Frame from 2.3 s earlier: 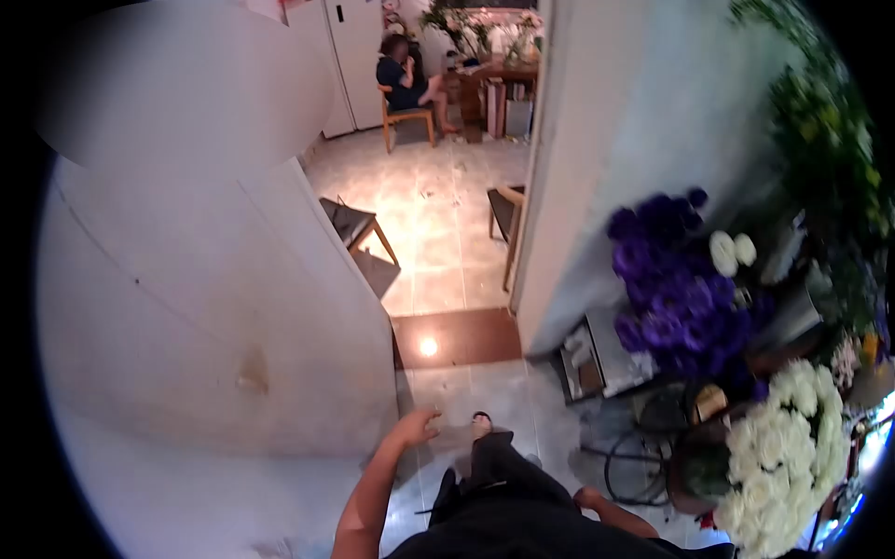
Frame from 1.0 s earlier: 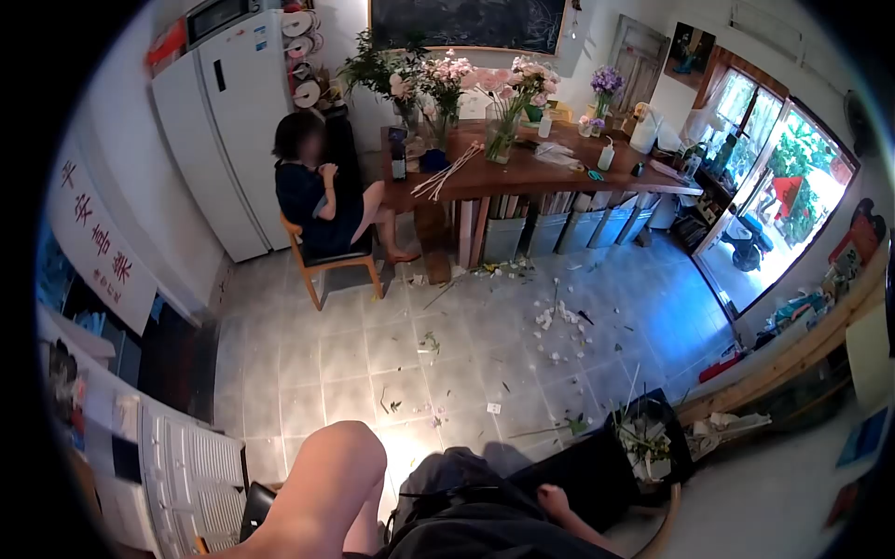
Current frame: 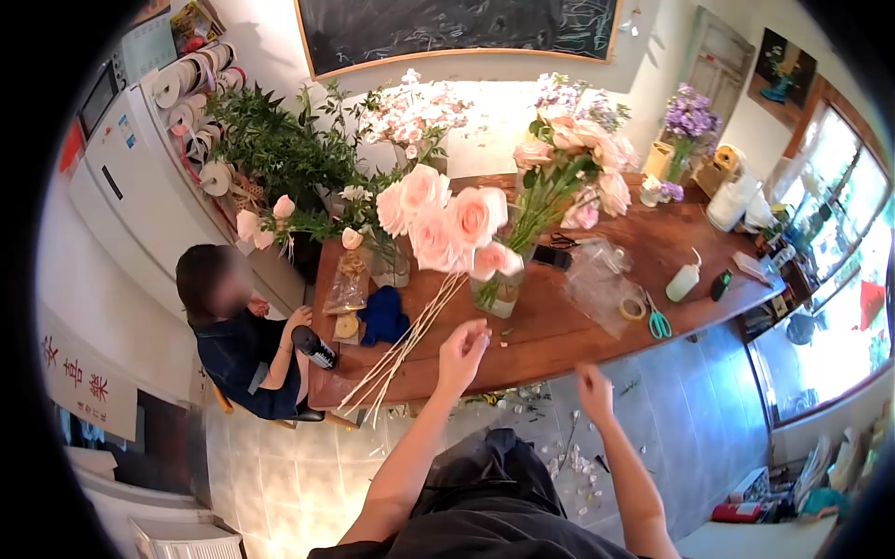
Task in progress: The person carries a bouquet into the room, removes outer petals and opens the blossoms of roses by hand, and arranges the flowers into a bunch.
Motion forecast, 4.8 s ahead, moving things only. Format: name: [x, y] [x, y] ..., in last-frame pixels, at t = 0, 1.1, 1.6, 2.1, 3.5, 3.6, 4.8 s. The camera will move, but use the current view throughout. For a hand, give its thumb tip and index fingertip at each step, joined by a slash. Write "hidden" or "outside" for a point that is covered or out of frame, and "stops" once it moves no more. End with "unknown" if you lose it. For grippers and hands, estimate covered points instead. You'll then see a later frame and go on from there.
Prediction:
pink rose: hidden [520, 164] [495, 211] [511, 227] [508, 183] [512, 181] [514, 156]
pink rose: hidden [611, 199] [573, 205] [612, 193] stops
left hand: [484, 338]/[483, 327] [530, 173]/[528, 174] [522, 208]/[499, 196] [512, 219]/[496, 209] [524, 179]/[503, 165] [519, 180]/[505, 168] [512, 159]/[505, 153]
right hand: [579, 383]/[580, 379] [568, 261]/[561, 257] [554, 228]/[558, 202] [545, 192]/[547, 172] [543, 175]/[546, 176] [550, 172]/[551, 171] [548, 174]/[536, 169]

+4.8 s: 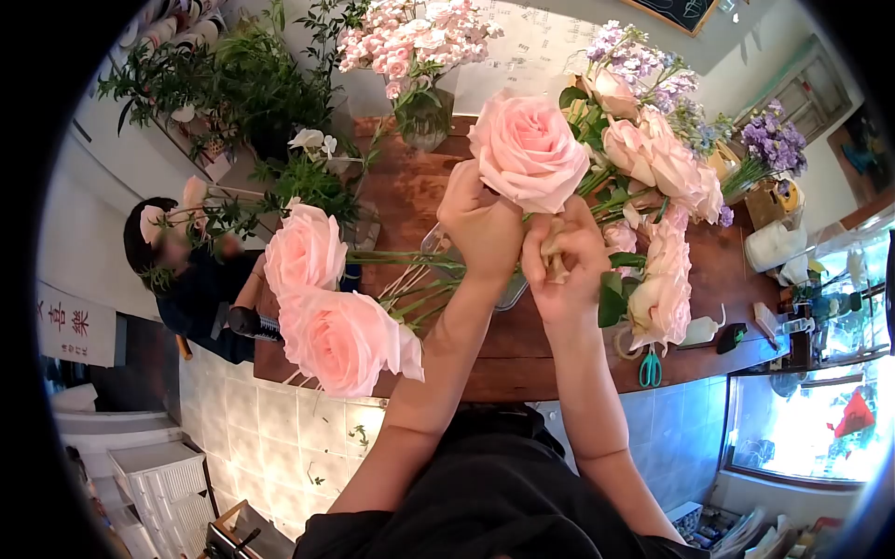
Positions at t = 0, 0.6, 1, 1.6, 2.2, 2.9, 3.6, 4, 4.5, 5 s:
pink rose: [529, 151] [512, 184] [500, 251] [518, 267] [485, 248] [509, 241] [551, 110] stops
pink rose: [660, 307] [660, 307] [660, 307] [660, 307] [660, 307] [660, 307] [660, 307] [635, 314] [584, 239] [572, 242]
left hand: [516, 174]/[506, 161] [506, 201]/[493, 180] [498, 244]/[500, 220] [528, 270]/[528, 254] [479, 247]/[477, 219] [533, 249]/[518, 209] [545, 232]/[542, 205] [605, 299]/[619, 279] [561, 265]/[563, 242] [556, 274]/[560, 251]
right hand: [572, 231]/[555, 213] [512, 252]/[519, 236] [577, 247]/[582, 214] [566, 234]/[571, 214] [598, 243]/[604, 230] [591, 227]/[586, 239] [581, 413]/[586, 404] [585, 390]/[591, 368] [571, 282]/[560, 279] [582, 285]/[590, 290]

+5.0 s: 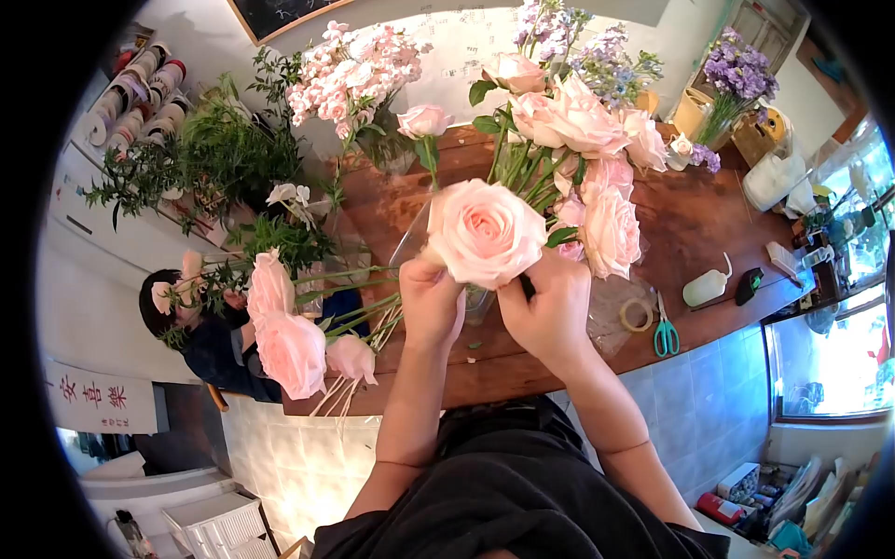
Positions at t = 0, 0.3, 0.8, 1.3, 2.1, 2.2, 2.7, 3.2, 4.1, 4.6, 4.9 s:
pink rose: [484, 232] [472, 251] [442, 246] [434, 266] [417, 231] [429, 216] [443, 230] [411, 231] [455, 266] [435, 296] [430, 289]
left hand: [473, 266]/[472, 244] [459, 267]/[454, 239] [419, 259]/[410, 214] [436, 272]/[436, 245] [439, 254]/[409, 206] [438, 245]/[416, 207] [459, 262]/[444, 228] [440, 253]/[421, 222] [440, 270]/[443, 250] [456, 294]/[456, 272] [449, 290]/[451, 280]
right hand: [503, 270]/[515, 273] [478, 285]/[483, 283] [500, 364]/[505, 327] [482, 300]/[483, 290] [509, 265]/[507, 273] [506, 275]/[498, 273] [478, 255]/[485, 220] [515, 265]/[507, 256] [519, 315]/[523, 295] [500, 359]/[518, 362] [584, 412]/[583, 394]

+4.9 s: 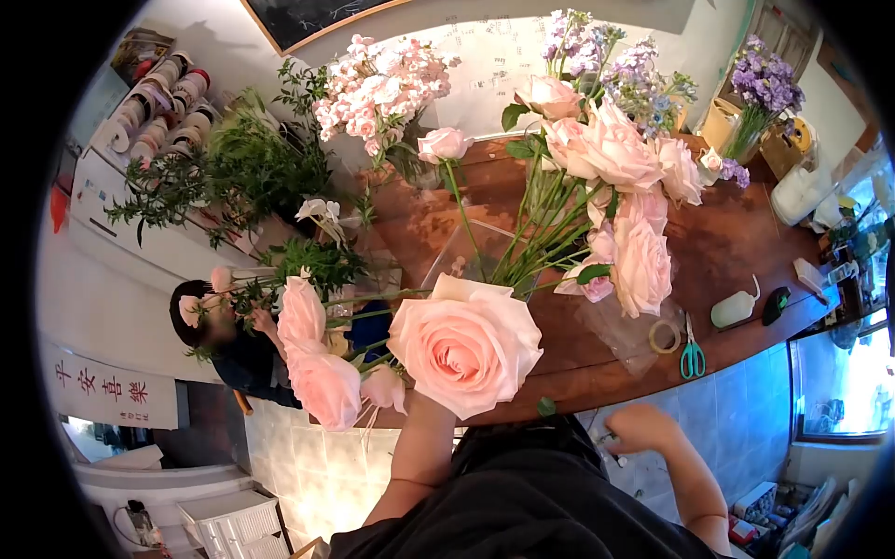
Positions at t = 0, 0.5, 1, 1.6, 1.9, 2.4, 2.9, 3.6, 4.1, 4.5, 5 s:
pink rose: [464, 345] [506, 382] [512, 405] [513, 405] [504, 391] [510, 377] [404, 339] [247, 295] [354, 357] [507, 389] [442, 408]
bunch of pink roses: [319, 359] [319, 359] [319, 359] [319, 359] [319, 359] [319, 359] [319, 359] [319, 359] [312, 351] [354, 373] [344, 364]
left hand: [482, 329]/[483, 318] [509, 362]/[491, 352] [502, 385]/[510, 367] [515, 371]/[513, 357] [508, 355]/[505, 348] [517, 346]/[522, 331] [502, 306]/[500, 285] [492, 382]/[474, 364] [464, 341]/[416, 288] [471, 354]/[436, 320] [475, 357]/[460, 342]
right hand: [607, 438]/[608, 421] [546, 428]/[548, 421] [561, 366]/[564, 347] [546, 340]/[540, 320] [593, 327]/[592, 327] [571, 389]/[584, 377] [632, 419]/[639, 403] [525, 266]/[521, 266] [490, 318]/[485, 309] [512, 329]/[500, 321] [503, 344]/[502, 330]

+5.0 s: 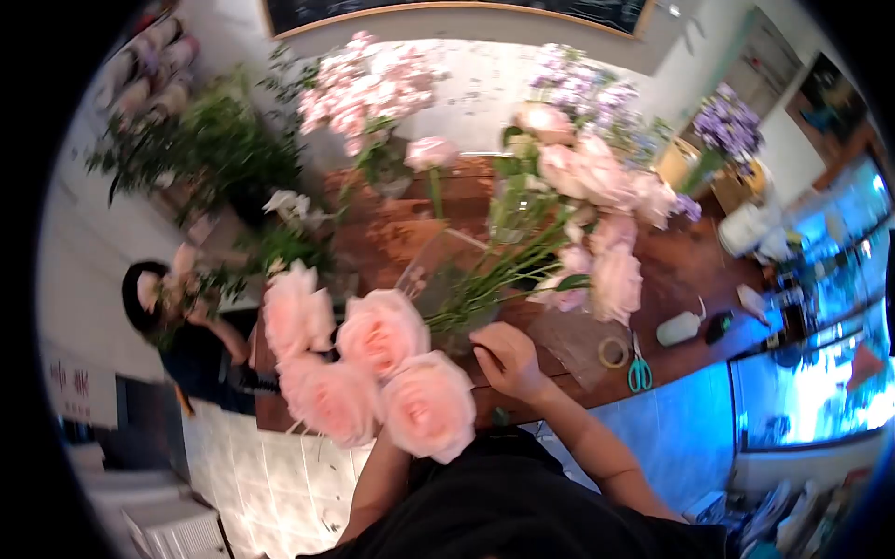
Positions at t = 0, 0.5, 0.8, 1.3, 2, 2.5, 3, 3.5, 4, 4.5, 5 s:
pink rose: [615, 284] [606, 269] [515, 334] [537, 384] [511, 328] [516, 310] [510, 276] [502, 279] [518, 321] [501, 364] [522, 384]
left hand: [448, 360]/[434, 345] [565, 293]/[572, 270] [468, 315]/[476, 291] [495, 356]/[493, 322] [478, 336]/[461, 299] [503, 324]/[470, 286] [512, 296]/[501, 278] [504, 301]/[488, 283] [480, 325]/[468, 300] [494, 366]/[489, 336] [503, 371]/[500, 349]
right hand: [482, 346]/[482, 332] [529, 335]/[529, 325] [551, 355]/[548, 345] [561, 336]/[563, 298] [553, 326]/[547, 324] [558, 328]/[552, 302] [562, 318]/[549, 323] [554, 341]/[545, 331] [556, 340]/[557, 330] [593, 456]/[593, 440] [550, 322]/[539, 301]

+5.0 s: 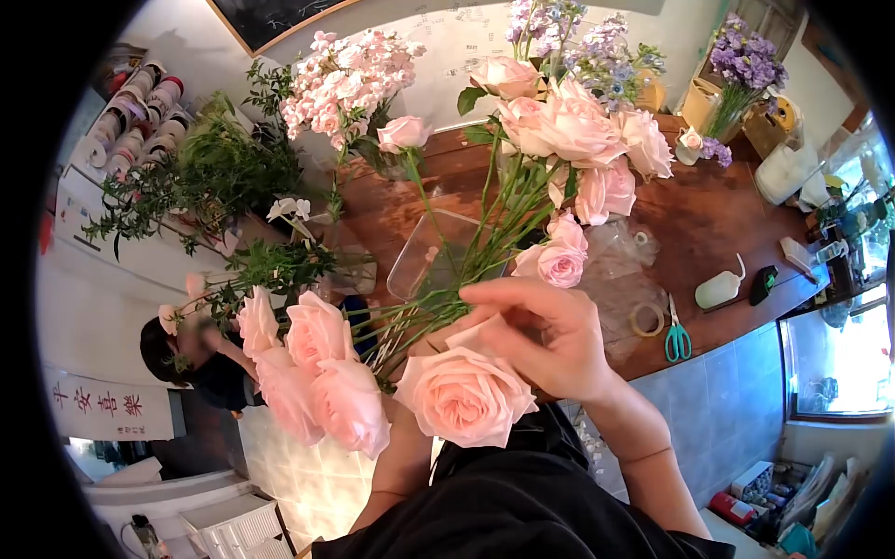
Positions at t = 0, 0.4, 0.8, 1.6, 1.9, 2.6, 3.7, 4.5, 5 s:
pink rose: [464, 394] [452, 383] [445, 387] [533, 417] [529, 417] [471, 354] [386, 352] [565, 407] [590, 406]
pair of small deeper-pink roses: [557, 253] [557, 253] [557, 253] [507, 258] [509, 239] [481, 173] [390, 182] [540, 76] outside
left hand: [476, 367]/[473, 343] [472, 362]/[466, 348] [486, 358]/[480, 351] [498, 357]/[507, 344] [490, 356]/[497, 344] [479, 337]/[462, 310] [423, 304]/[421, 290] [483, 322]/[488, 307] [445, 311]/[404, 286]
right hand: [495, 321]/[478, 297] [540, 358]/[523, 326] [560, 342]/[553, 333] [491, 282]/[500, 250] [486, 268]/[493, 236] [449, 227]/[436, 194] [414, 240]/[416, 222] [494, 155]/[494, 119] [423, 50]/[411, 29]

